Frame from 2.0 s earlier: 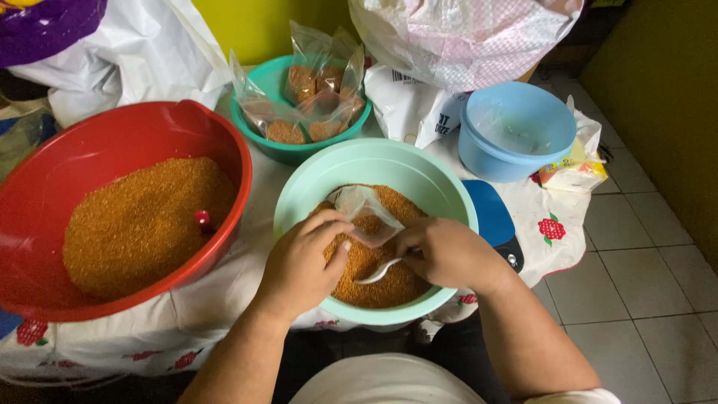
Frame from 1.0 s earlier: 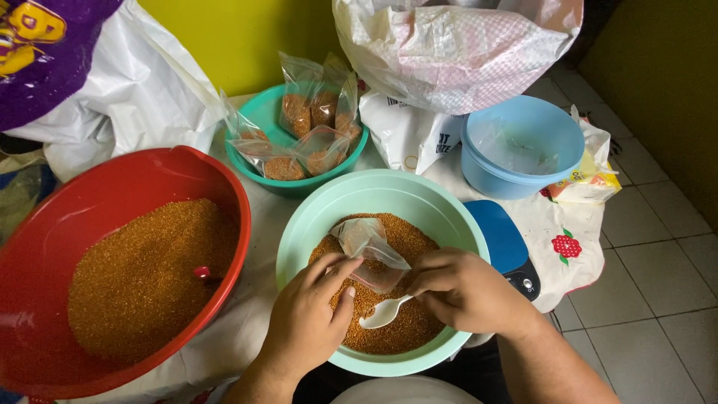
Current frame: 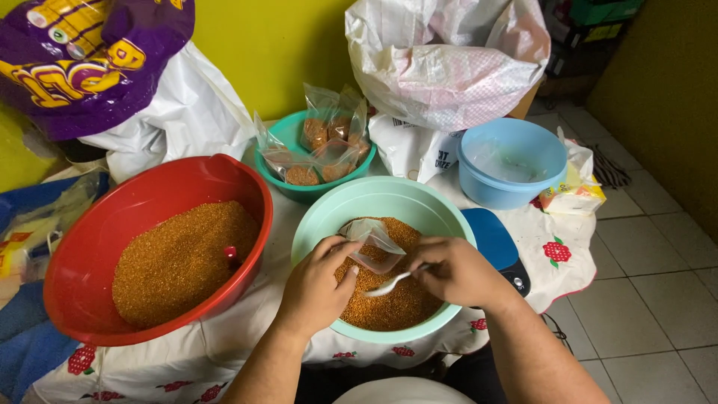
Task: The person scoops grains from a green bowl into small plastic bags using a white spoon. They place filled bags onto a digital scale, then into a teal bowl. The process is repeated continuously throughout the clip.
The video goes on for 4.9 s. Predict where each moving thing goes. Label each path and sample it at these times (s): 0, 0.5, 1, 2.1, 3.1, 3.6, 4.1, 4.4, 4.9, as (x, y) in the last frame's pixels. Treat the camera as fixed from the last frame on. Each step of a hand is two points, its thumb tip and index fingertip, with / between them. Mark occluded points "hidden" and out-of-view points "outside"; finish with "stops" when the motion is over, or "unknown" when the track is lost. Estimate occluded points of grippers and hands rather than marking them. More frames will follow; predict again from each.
white plastic spoon: (397, 278) (400, 288) (393, 260) (402, 276) (399, 288) (397, 289) (398, 285) (398, 285) (396, 261)
left hand: (352, 269)/(359, 244) (354, 275)/(359, 245) (354, 277)/(360, 245) (348, 266)/(355, 242) (350, 267)/(359, 236) (349, 268)/(359, 238) (350, 269)/(356, 258) (348, 269)/(353, 265) (347, 267)/(354, 264)
right hand: (416, 273)/(410, 277) (410, 287)/(406, 286) (412, 265)/(410, 261) (412, 271)/(408, 271) (409, 272)/(406, 277) (400, 283)/(399, 285) (408, 280)/(404, 280) (411, 283)/(405, 284) (417, 263)/(414, 263)

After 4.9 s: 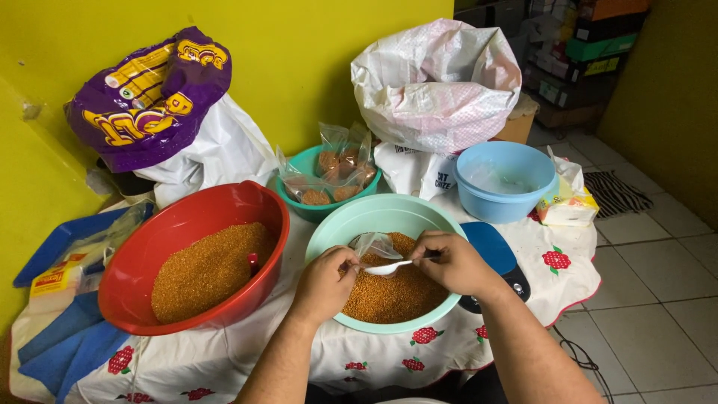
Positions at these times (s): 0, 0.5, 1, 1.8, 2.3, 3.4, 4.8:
white plastic spoon: (398, 265) (397, 291) stops
small clear zip bag of grains: (376, 248) (366, 229) (365, 233) (359, 229) (393, 243) (486, 216) (477, 232)
left hand: (352, 265)/(358, 264) (344, 203)/(346, 201) (329, 188)/(335, 191) (387, 266)/(387, 244) (403, 277)/(395, 261) (357, 277)/(358, 257) (358, 280)/(358, 260)
right hand: (414, 260)/(411, 260) (403, 276)/(399, 273) (368, 212)/(367, 209) (422, 243)/(395, 268) (397, 201)/(399, 201) (501, 187)/(505, 194) (477, 219)/(477, 222)

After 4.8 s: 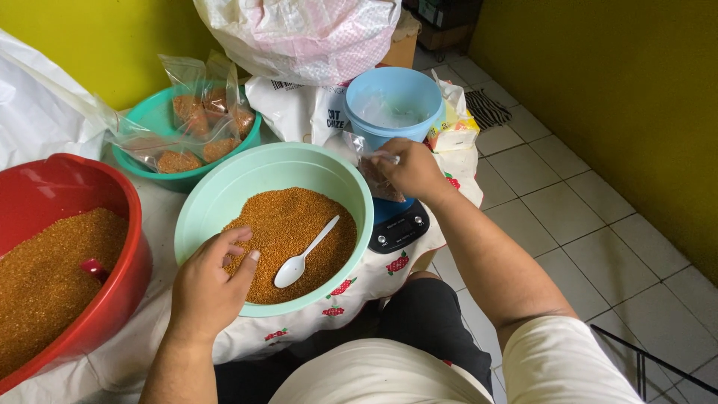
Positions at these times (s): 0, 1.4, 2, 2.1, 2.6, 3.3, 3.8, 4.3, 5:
small clear zip bag of grains: (377, 171) (377, 170) (377, 170) (377, 170) (367, 124) (261, 203) (264, 200) (266, 200) (262, 196)
left hand: (254, 256)/(249, 232) (254, 256)/(249, 233) (257, 258)/(252, 232) (257, 258)/(251, 233) (257, 257)/(248, 233) (217, 222)/(212, 202) (237, 185)/(244, 179) (237, 189)/(244, 185) (232, 220)/(228, 186)
right hand: (375, 158)/(376, 160) (455, 168)/(445, 168) (434, 159)/(432, 164) (420, 163)/(424, 138) (377, 82)/(377, 89) (258, 178)/(254, 182) (272, 177)/(270, 184) (282, 187)/(281, 188) (310, 237)/(310, 236)

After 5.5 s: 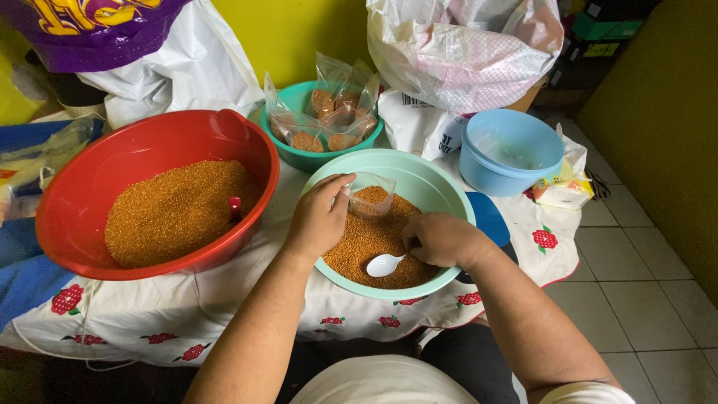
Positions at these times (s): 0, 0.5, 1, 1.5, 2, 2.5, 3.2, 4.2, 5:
white plastic spoon: (399, 259) (400, 259) (401, 252) (395, 245) (396, 244) (400, 242) (403, 252) (407, 234) (412, 224)
small clear zip bag of grains: (370, 195) (371, 196) (372, 197) (380, 206) stops
left hand: (346, 190)/(354, 173) (347, 193)/(355, 176) (348, 196)/(354, 177) (354, 201)/(365, 191) (358, 205)/(367, 190) stops
right hand: (409, 249)/(406, 246) (408, 253)/(405, 249) (411, 249)/(407, 250) (406, 237)/(397, 237) (411, 241)/(396, 243) (417, 234)/(405, 237) (422, 242)/(409, 245) (434, 226)/(417, 227) (434, 216)/(420, 220)

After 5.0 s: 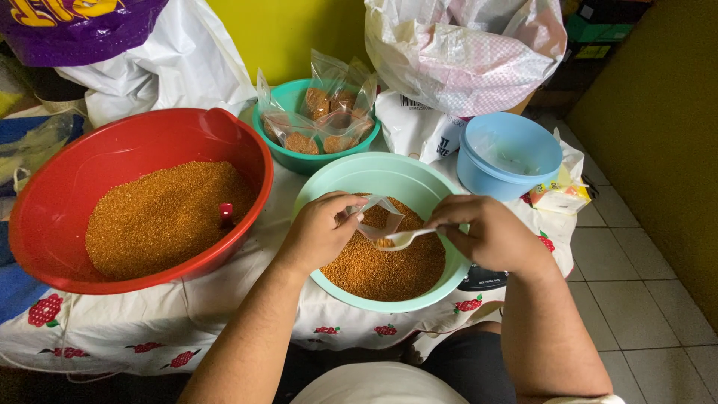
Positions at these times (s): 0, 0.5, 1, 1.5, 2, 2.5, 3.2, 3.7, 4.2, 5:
white plastic spoon: (414, 233) (406, 257) (402, 253) (409, 253) (404, 255) (413, 250) (416, 237) (409, 260) (417, 237) (447, 214)
small clear zip bag of grains: (377, 217) (378, 218) (379, 217) (380, 217) (379, 217) (379, 218) (378, 219) (378, 218) (379, 219) (365, 190)
left hand: (357, 214)/(367, 199) (356, 214)/(367, 200) (358, 214)/(368, 199) (357, 214)/(368, 199) (358, 213)/(368, 198) (355, 214)/(366, 199) (357, 214)/(366, 200) (356, 214)/(366, 201) (356, 215)/(367, 202) (353, 161)/(366, 156)
right hand: (438, 226)/(423, 229) (424, 249)/(411, 250) (417, 245)/(407, 247) (432, 242)/(418, 245) (416, 246)/(407, 250) (440, 243)/(424, 242) (441, 233)/(425, 232) (426, 247)/(417, 250) (443, 233)/(427, 230) (473, 221)/(462, 214)

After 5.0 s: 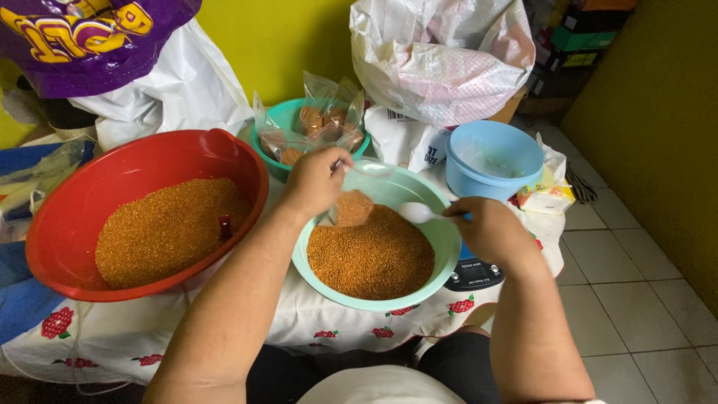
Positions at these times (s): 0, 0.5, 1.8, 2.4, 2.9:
white plastic spoon: (434, 217) (389, 238) stops
small clear zip bag of grains: (355, 196) (376, 189) (481, 209) (472, 213) (472, 213)
left hand: (341, 170)/(353, 165) (355, 150)/(359, 125) (345, 249)/(350, 231) stops
right hand: (456, 221)/(446, 215) (398, 161)/(401, 159) (503, 188)/(503, 184) (528, 231)/(521, 227) (525, 232)/(518, 229)

